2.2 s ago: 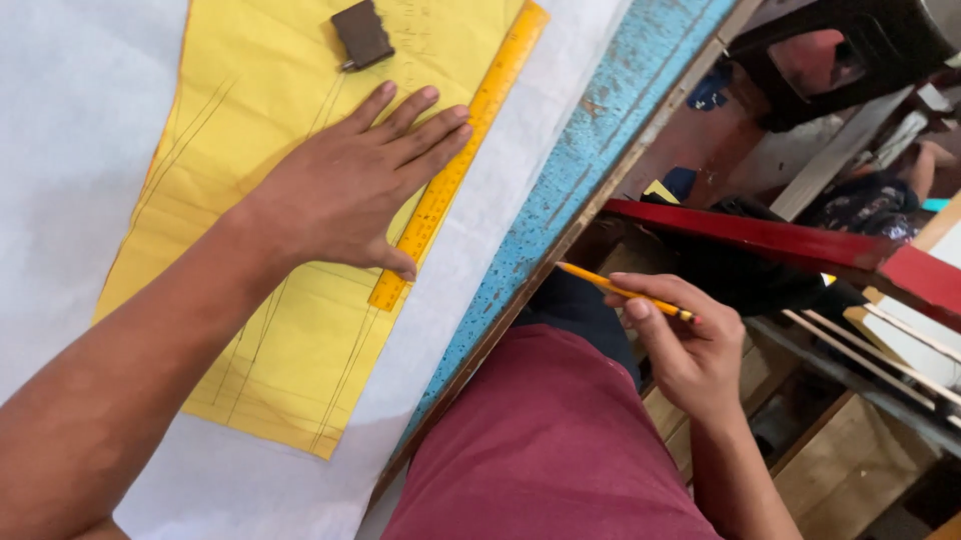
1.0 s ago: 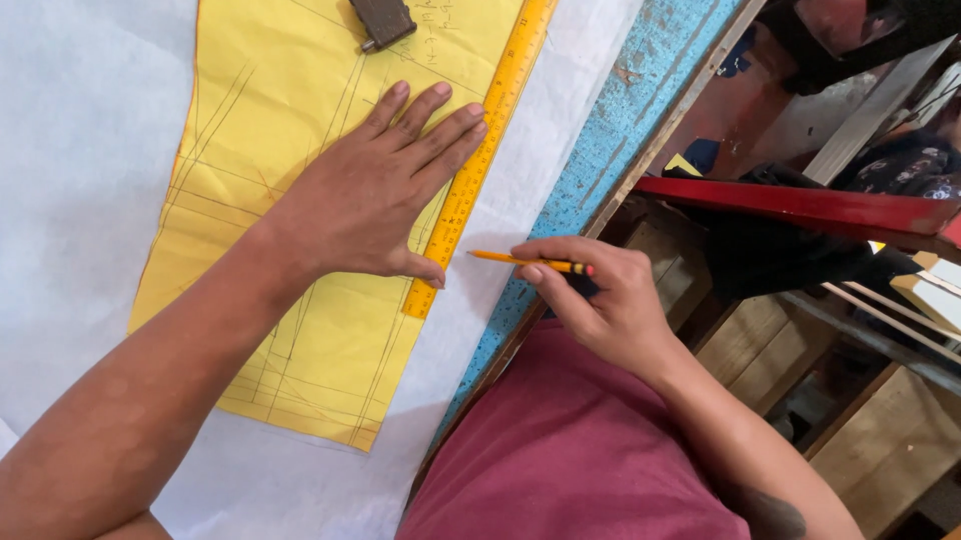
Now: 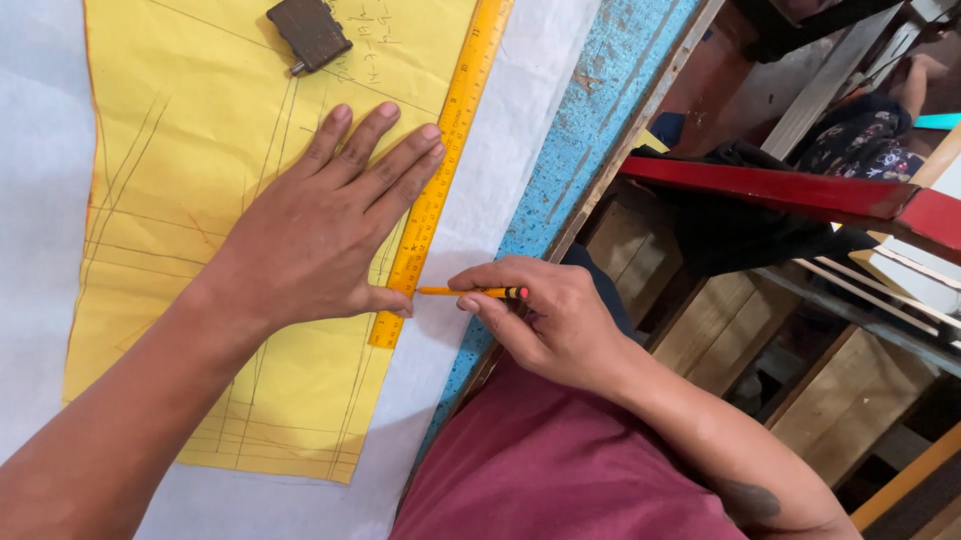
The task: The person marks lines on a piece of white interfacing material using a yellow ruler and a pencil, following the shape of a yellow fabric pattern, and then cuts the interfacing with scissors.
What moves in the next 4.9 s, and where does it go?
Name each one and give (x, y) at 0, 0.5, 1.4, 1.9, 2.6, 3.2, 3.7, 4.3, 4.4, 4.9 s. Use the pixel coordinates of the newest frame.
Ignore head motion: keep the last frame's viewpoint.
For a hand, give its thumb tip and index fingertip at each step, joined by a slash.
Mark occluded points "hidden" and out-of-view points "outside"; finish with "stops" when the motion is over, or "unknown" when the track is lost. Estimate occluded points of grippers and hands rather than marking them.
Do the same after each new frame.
yellow ruler: (444, 165) (440, 172) (450, 117) (269, 242) (175, 290) (36, 344) outside outside outside outside
yellow pencil with red eraser: (473, 293) outside (725, 116) outside outside (381, 209) (399, 211) outside outside outside
yellow garment pattern: (255, 180) (255, 180) (255, 180) (255, 180) (302, 156) (99, 163) outside (206, 229) (192, 215) outside
small dark metal weight: (309, 31) (309, 31) (309, 31) (309, 31) (314, 25) (400, 213) (352, 184) stops
left hand: (411, 312)/(440, 150) (408, 314)/(440, 151) (402, 212)/(399, 160) (287, 277)/(291, 205) (173, 221)/(78, 237) outside unknown
right hand: (468, 304)/(458, 282) outside/(569, 11) (700, 111)/(663, 154) outside (341, 66)/outside (412, 227)/(339, 195) (398, 264)/(345, 199) outside outside outside

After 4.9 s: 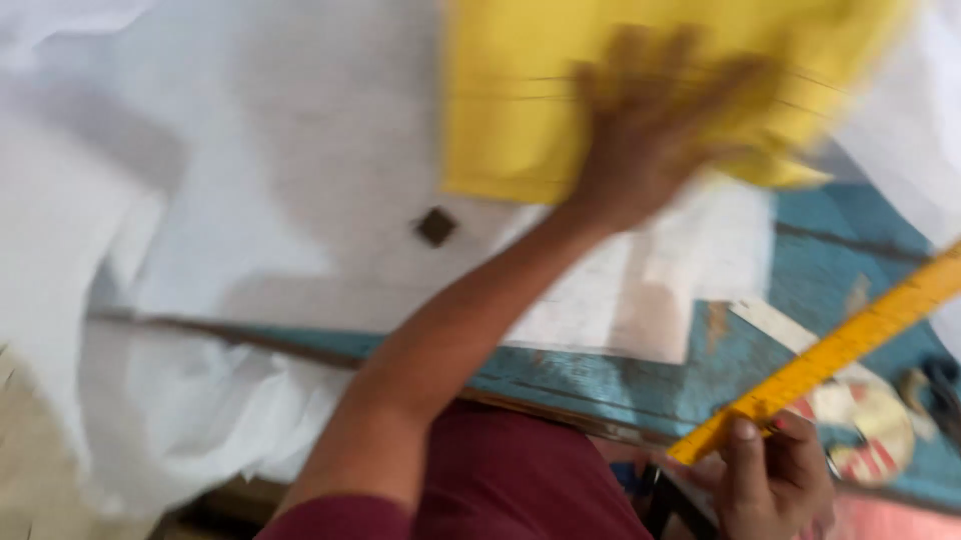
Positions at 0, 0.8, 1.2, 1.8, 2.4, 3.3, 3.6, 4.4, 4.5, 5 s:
yellow ruler: (848, 342) (194, 354) (173, 353) (252, 366) (169, 348) (171, 342) stops
yellow pencil with red eraser: (769, 428) (431, 324) (389, 282) (363, 330) (293, 238) (228, 227) (223, 214) (233, 216) (231, 216) (200, 218)
yellow garment pattern: (661, 83) (646, 242) stops
left hand: (723, 154)/(737, 67) (204, 331)/(202, 316) (175, 332)/(171, 315) (231, 365)/(210, 355) (175, 345)/(160, 331) (167, 333)/(167, 332) (163, 323)/(168, 327) (163, 320)/(174, 320) (166, 321)/(174, 321) (171, 331)/(162, 314)
right hand: (745, 423)/(764, 419) (422, 337)/(421, 326) (386, 297)/(382, 283) (364, 337)/(354, 332) (278, 241)/(279, 249) (212, 231)/(205, 229) (207, 215)/(193, 214) (212, 220)/(227, 229) (210, 220)/(225, 230) (187, 223)/(179, 224)

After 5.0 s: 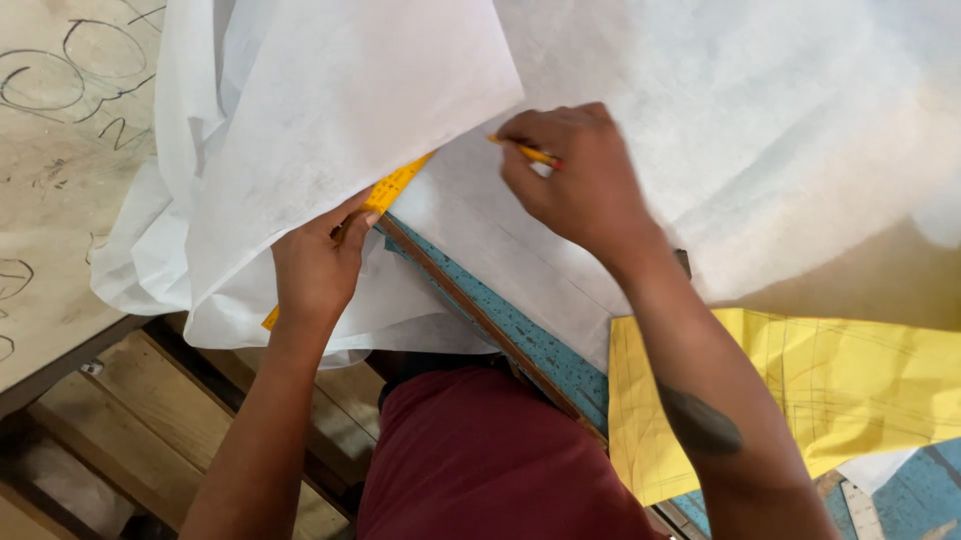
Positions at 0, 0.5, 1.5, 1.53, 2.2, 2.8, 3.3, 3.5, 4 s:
yellow ruler: (365, 218) (514, 337) (537, 339) (538, 339) (538, 338) (582, 358) (628, 389) stops
yellow pencil with red eraser: (529, 152) (761, 350) (684, 291) (682, 290) (684, 283) (864, 396) outside (914, 470) (776, 360)
small dark metal weight: (682, 264) (682, 264) (682, 264) (682, 264) (672, 270) (854, 367) stops
left hand: (367, 213)/(365, 190) (522, 331)/(522, 306) (538, 335)/(533, 315) (538, 335)/(533, 315) (538, 336)/(534, 315) (574, 367)/(575, 346) (625, 398)/(623, 378) (629, 398)/(625, 378) (627, 402)/(620, 387)
right hand: (511, 146)/(503, 142) (743, 335)/(729, 322) (674, 287)/(668, 277) (672, 286)/(666, 276) (656, 283)/(697, 261) (828, 383)/(875, 358) outside/(957, 430) outside/(860, 412) (759, 350)/(757, 340)

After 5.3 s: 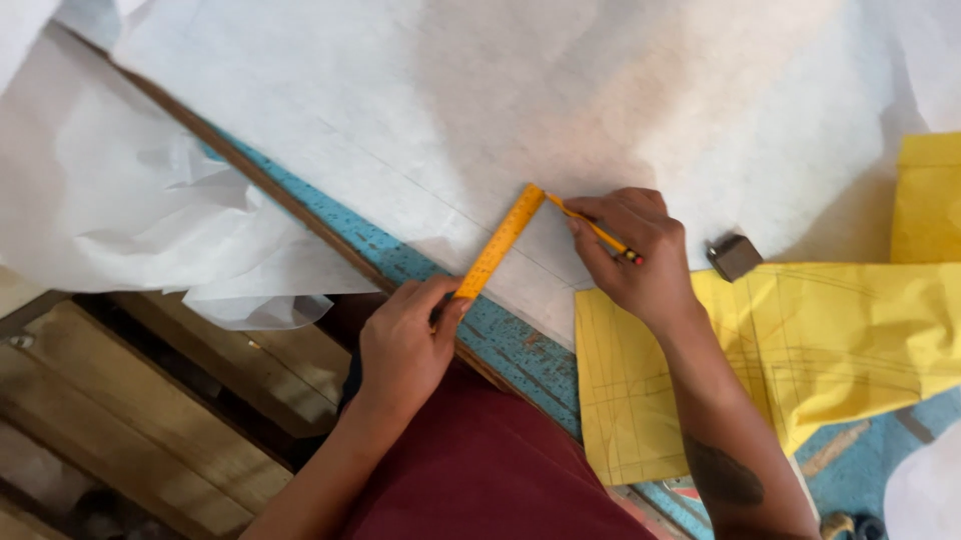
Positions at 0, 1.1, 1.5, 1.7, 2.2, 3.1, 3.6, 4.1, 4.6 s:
yellow ruler: (466, 293) (360, 89) (363, 91) (367, 89) (360, 89) (370, 95) (371, 89) (453, 151) (448, 152)
yellow pencil with red eraser: (593, 228) (579, 273) (567, 251) (551, 231) (520, 155) (333, 28) (502, 134) (646, 241) (609, 219)
left hand: (468, 299)/(460, 284) (408, 108)/(285, 23) (412, 104)/(263, 21) (416, 103)/(267, 19) (423, 115)/(272, 16) (423, 113)/(265, 13) (423, 113)/(274, 15) (532, 199)/(399, 104) (532, 193)/(401, 103)
right hand: (574, 219)/(567, 212) (561, 266)/(558, 257) (553, 248)/(553, 237) (548, 235)/(538, 216) (519, 165)/(504, 139) (373, 42)/(319, 22) (539, 133)/(488, 118) (667, 255)/(647, 230) (641, 232)/(615, 215)

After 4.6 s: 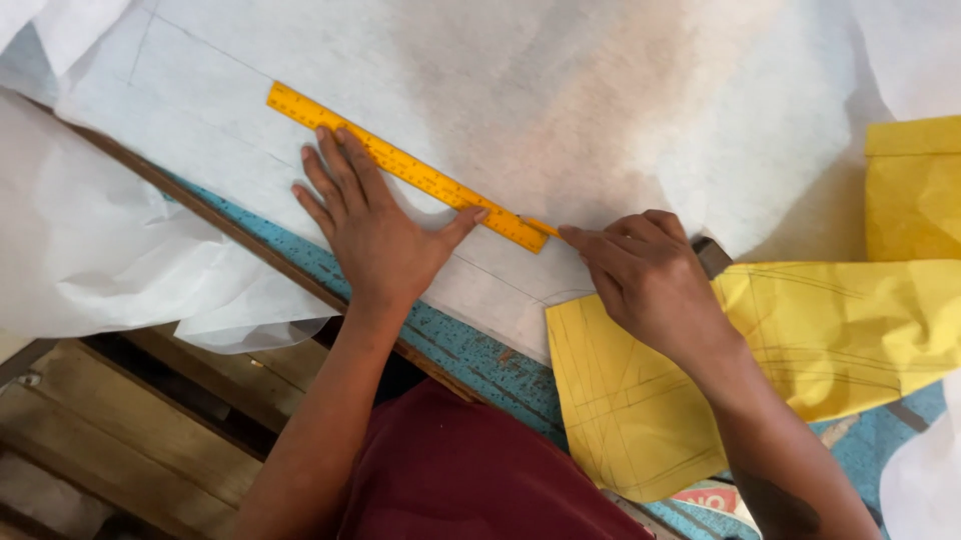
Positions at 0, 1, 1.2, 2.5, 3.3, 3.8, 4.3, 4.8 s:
yellow ruler: (408, 166) (347, 169) (334, 170) (341, 175) stops
yellow pencil with red eraser: (559, 234) (667, 391) (771, 405) (586, 117) outside outside outside outside
yellow garment pattern: (788, 342) (806, 347) (850, 370) (836, 434) (869, 485) outside outside outside
small dark metal weight: (710, 256) (710, 256) (710, 256) (574, 118) (565, 120) stops
cardboard French curve with red print: (713, 499) (713, 499) (713, 499) (713, 499) (713, 499) (713, 499) (713, 499) (784, 536)
left hand: (487, 207)/(339, 131) (387, 199)/(283, 131) (341, 171)/(317, 135) (443, 210)/(451, 180) (437, 227)/(445, 206) (510, 327)/(504, 301) (621, 428)/(631, 408) (665, 479)/(688, 479)
right hand: (593, 244)/(564, 230) (685, 414)/(674, 385) (774, 437)/(773, 403) (549, 139)/(606, 121) outside unknown

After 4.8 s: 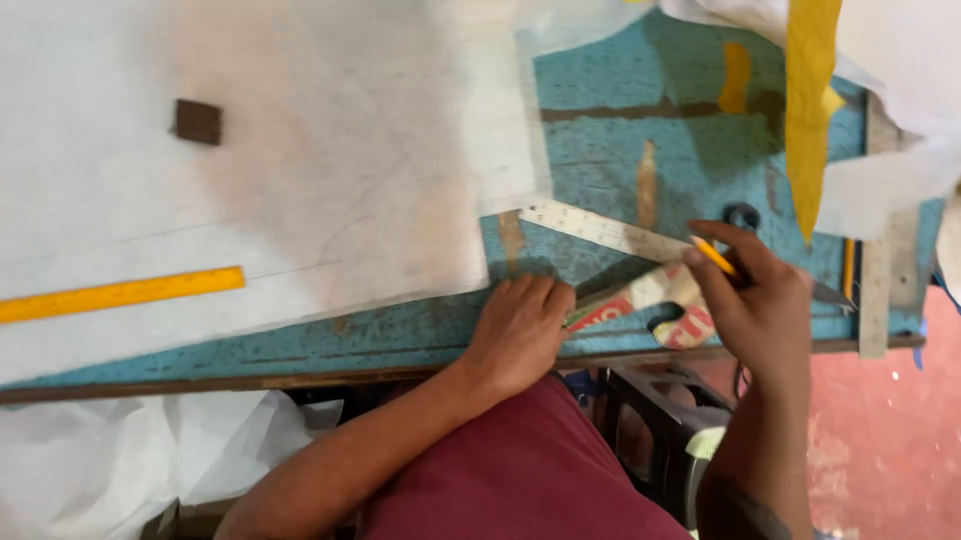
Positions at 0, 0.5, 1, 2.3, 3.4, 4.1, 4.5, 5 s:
yellow pencil with red eraser: (718, 260) (665, 199) (599, 350) stops
yellow garment pattern: (811, 98) (811, 98) (693, 93) (760, 140) stops
cardboard French curve with red print: (649, 297) (537, 310) (455, 122) (736, 43) (736, 43) (736, 43) hidden hidden
black tailor's scissors: (781, 267) (781, 267) (781, 267) (781, 267) (767, 281) (775, 299) (697, 388) (383, 458)
left hand: (555, 328)/(563, 314) (469, 339)/(475, 321) (341, 189)/(341, 175) unknown
right hand: (691, 252)/(692, 228) (684, 204)/(695, 190) (720, 156)/(862, 115) (733, 266)/(757, 237) (722, 256)/(744, 239) (736, 292)/(738, 278) (665, 417)/(709, 394) (359, 474)/(386, 420)

